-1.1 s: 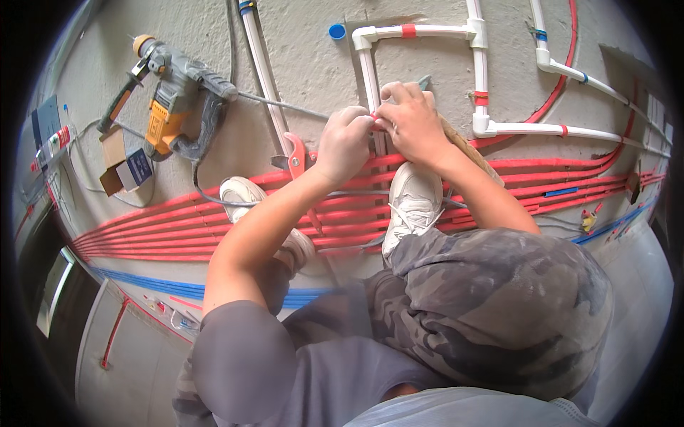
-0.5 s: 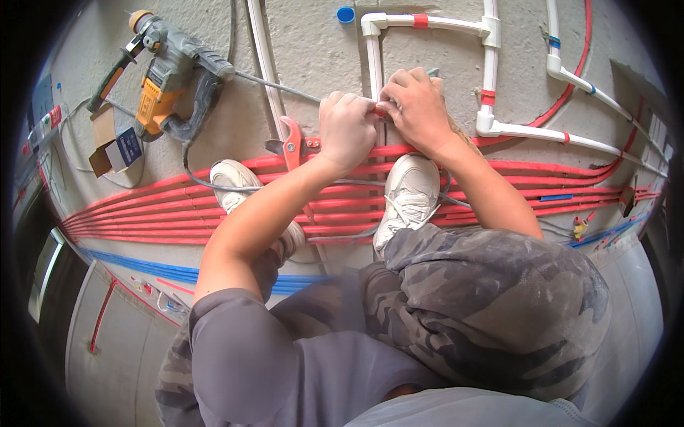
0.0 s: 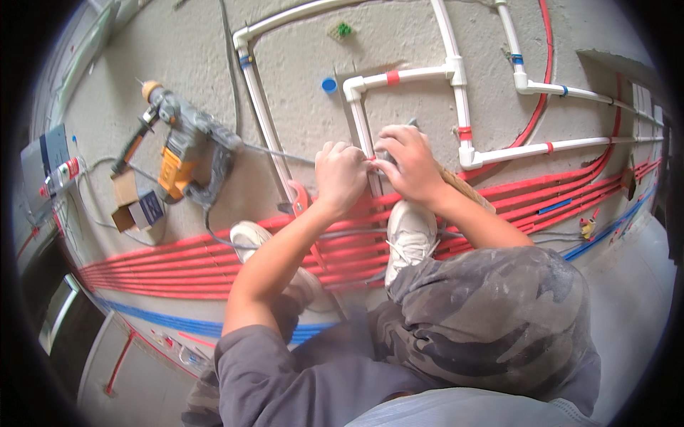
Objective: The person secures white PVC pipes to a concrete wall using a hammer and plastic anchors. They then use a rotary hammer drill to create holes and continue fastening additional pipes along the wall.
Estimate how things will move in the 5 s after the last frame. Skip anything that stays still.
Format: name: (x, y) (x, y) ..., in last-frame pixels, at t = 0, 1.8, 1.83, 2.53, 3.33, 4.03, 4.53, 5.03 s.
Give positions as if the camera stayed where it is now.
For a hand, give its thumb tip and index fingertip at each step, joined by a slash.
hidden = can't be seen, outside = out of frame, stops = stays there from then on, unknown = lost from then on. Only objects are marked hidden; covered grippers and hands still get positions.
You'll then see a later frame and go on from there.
wooden-handled hammer: (451, 178) (451, 178) (451, 178) (425, 157) (451, 145) (434, 126) (436, 120) (440, 104)
brass hook nail: hidden outside outside outside (390, 73) (393, 71) (389, 73) (384, 69)
left hand: (367, 163)/(362, 162) outside outside (331, 63)/(339, 55) (386, 78)/(386, 75) (391, 90)/(392, 71) (391, 88)/(390, 71) (392, 86)/(379, 53)
right hand: (381, 163)/(380, 150) (422, 107)/(435, 71) (422, 106)/(435, 70) (429, 169)/(432, 144) (445, 160)/(445, 139) (430, 140)/(422, 137) (431, 142)/(427, 134) (436, 138)/(443, 105)

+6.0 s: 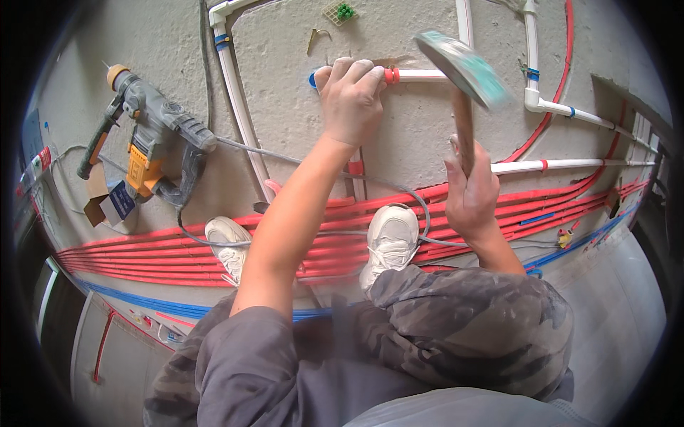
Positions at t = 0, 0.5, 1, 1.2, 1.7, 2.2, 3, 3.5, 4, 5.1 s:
wooden-handled hammer: (463, 120) (431, 114) (445, 117) (427, 122) (454, 132) (457, 185) (348, 254) (337, 247) (345, 263) (366, 236)
brass hook nail: (314, 39) (314, 39) (314, 39) (314, 39) (317, 40) (319, 40) (341, 169) (346, 170) (347, 169) (340, 171)
gray power cable: (347, 175) (347, 175) (347, 175) (347, 175) (347, 175) (347, 175) (347, 175) (347, 175) (347, 175) (271, 226)
left hand: (382, 82)/(383, 73) (382, 80)/(381, 73) (381, 79)/(381, 74) (383, 79)/(381, 74) (378, 78)/(377, 71) (319, 51)/(315, 45) (338, 176)/(341, 177) (339, 170)/(343, 172) (343, 166)/(344, 166) (326, 159)/(329, 154)
right hand: (440, 157)/(454, 133) (436, 143)/(444, 125) (441, 141)/(452, 122) (433, 143)/(440, 128) (430, 142)/(439, 129) (437, 176)/(440, 166) (370, 172)/(375, 157) (361, 167)/(361, 153) (363, 167)/(362, 150) (422, 200)/(420, 190)

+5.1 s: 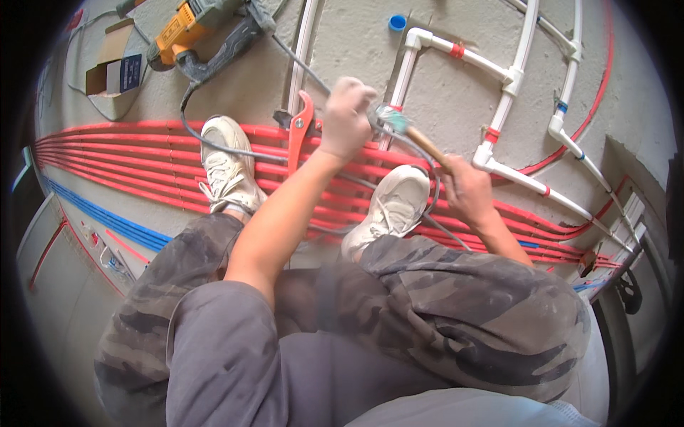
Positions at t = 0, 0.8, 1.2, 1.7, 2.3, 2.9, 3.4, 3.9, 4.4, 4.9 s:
wooden-handled hammer: (425, 144) (434, 153) (436, 152) (459, 144) (576, 157) (643, 251) hidden hidden (576, 125) outside
gray power cable: (329, 94) (338, 93) (337, 93) (336, 91) (331, 76) stops
left hand: (366, 98)/(372, 93) (341, 90)/(347, 79) (339, 89)/(343, 76) (340, 86)/(346, 74) (414, 53)/(420, 43) (316, 29)/(331, 16) (230, 170)/(242, 146) (241, 155)/(233, 135) (232, 177)/(213, 159) (163, 89)/(157, 72)
right hand: (440, 173)/(443, 161) (432, 179)/(440, 170) (430, 173)/(437, 167) (429, 171)/(437, 166) (456, 158)/(476, 141) (441, 130)/(465, 112) (492, 51)/(516, 39) (426, 117)/(450, 95) (438, 112)/(463, 88) (427, 77)/(435, 42)

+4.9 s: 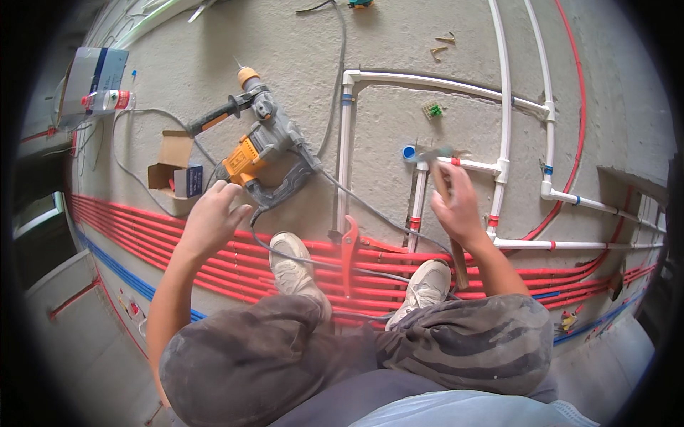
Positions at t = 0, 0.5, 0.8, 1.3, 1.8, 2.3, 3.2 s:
wooden-handled hammer: (444, 197) (300, 65) (240, 47) (240, 47) (240, 47) (240, 47) hidden
left hand: (245, 212)/(238, 196) (255, 218)/(256, 211) (232, 304)/(232, 299) (90, 296)/(99, 296) unknown
right hand: (436, 193)/(438, 164) (351, 131)/(366, 106) (441, 293)/(456, 272) outside outside outside unknown

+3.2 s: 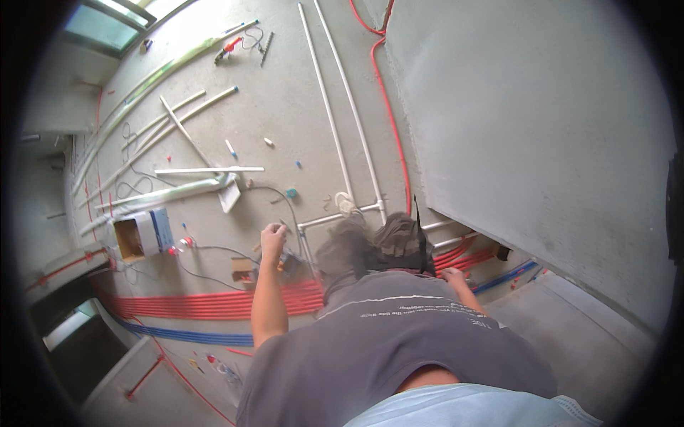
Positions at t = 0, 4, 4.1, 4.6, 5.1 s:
left hand: (284, 229)/(284, 231) outside outside outside outside
right hand: (442, 271)/(441, 271) (290, 2)/(286, 11) (273, 6)/(267, 15) outside outside

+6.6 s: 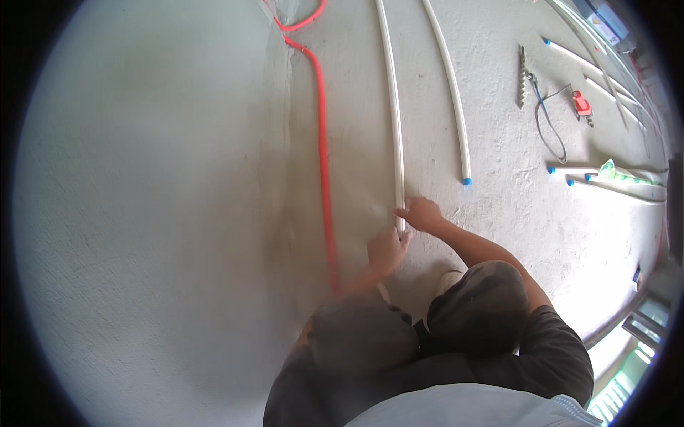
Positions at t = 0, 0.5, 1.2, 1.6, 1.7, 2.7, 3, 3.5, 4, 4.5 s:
long white pipe with blue cap: (391, 85) (389, 72) (388, 85) (380, 46) (379, 46) (381, 68) (383, 87) (381, 41) stops
long white pipe with blue cap: (451, 75) (451, 75) (450, 77) (441, 43) (440, 42) (438, 64) (440, 81) (431, 37) stops
left hand: (410, 233)/(397, 241) (410, 234)/(397, 237) (410, 229)/(394, 242) (402, 229)/(384, 231) (403, 230)/(386, 233) (407, 232)/(388, 233) (409, 232)/(391, 235) (353, 266)/(347, 267) outside (462, 408)/(401, 422)
right hand: (394, 212)/(409, 212) (395, 214)/(409, 214) (454, 166)/(466, 161) (448, 169)/(461, 156) (447, 170)/(459, 157) (446, 171)/(458, 155) (444, 173)/(459, 155) (473, 217)/(492, 196) outside unknown

